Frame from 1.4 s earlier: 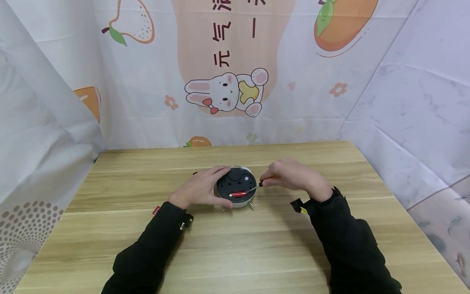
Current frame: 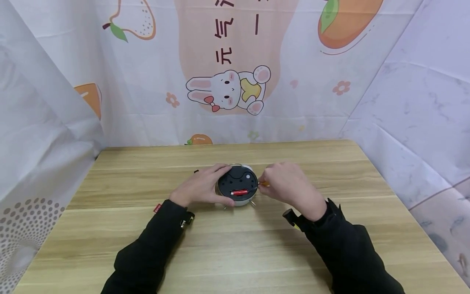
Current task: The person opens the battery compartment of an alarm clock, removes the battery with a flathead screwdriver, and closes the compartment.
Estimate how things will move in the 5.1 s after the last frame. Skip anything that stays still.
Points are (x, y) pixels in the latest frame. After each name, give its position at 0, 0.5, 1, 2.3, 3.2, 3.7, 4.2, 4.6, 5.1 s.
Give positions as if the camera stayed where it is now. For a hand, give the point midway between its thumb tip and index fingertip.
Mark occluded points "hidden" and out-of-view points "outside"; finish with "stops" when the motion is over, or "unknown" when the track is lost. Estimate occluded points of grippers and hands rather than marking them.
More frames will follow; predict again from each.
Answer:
yellow-handled flathead screwdriver: (263, 184) (268, 181) (270, 184) (269, 179) (270, 181) (272, 181) (272, 182) (273, 181) (273, 172)
right hand: (266, 190) (269, 188) (270, 191) (271, 190) (267, 188) (268, 189) (268, 190) (269, 190) (271, 177)

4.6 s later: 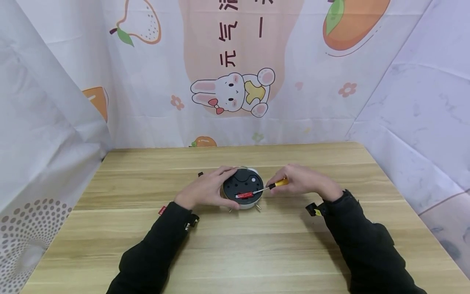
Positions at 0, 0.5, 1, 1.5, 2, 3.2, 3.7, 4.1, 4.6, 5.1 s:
yellow-handled flathead screwdriver: (277, 184) (277, 175) (285, 164) (294, 160) (299, 163) (299, 168) stops
right hand: (273, 192) (275, 180) (284, 165) (295, 158) (303, 161) (302, 168) (301, 168) (299, 162) (285, 161) (261, 184)

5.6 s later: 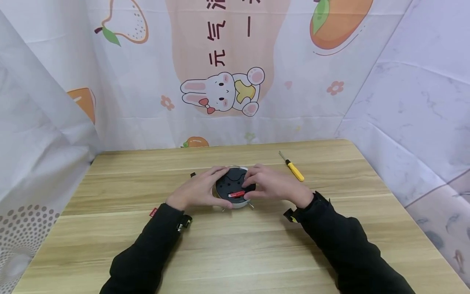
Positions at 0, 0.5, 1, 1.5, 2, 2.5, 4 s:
red battery: (237, 194) (237, 194) (237, 194) (237, 194) (238, 193) (240, 194) (272, 164)
right hand: (248, 195) (247, 194) (246, 194) (248, 195) (249, 194) (252, 194) (277, 168)

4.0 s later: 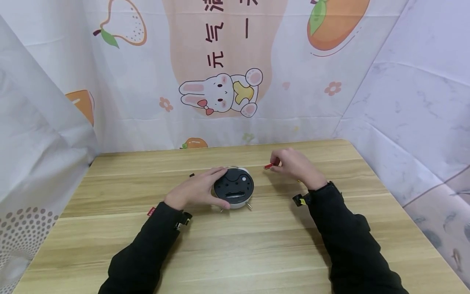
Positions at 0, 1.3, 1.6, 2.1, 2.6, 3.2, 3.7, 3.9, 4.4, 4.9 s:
right hand: (276, 169) (281, 173) (281, 173) (279, 173) (272, 167) (254, 164) (247, 175) stops

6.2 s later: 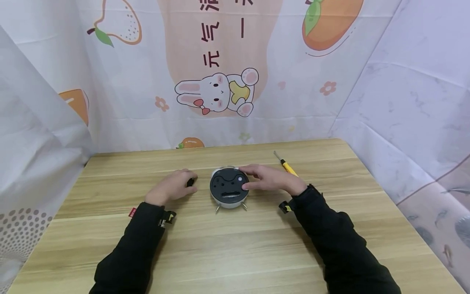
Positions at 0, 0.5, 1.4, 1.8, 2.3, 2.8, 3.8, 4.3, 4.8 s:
black battery compartment cover: (191, 181) (191, 181) (204, 178) (219, 189) (217, 189) (221, 186) (230, 187) stops
left hand: (200, 184) (201, 186) (214, 181) (228, 193) (226, 196) (225, 188) (231, 189) stops
right hand: (244, 179) (244, 179) (243, 179) (244, 179) (243, 179) (243, 180) (242, 191) stops

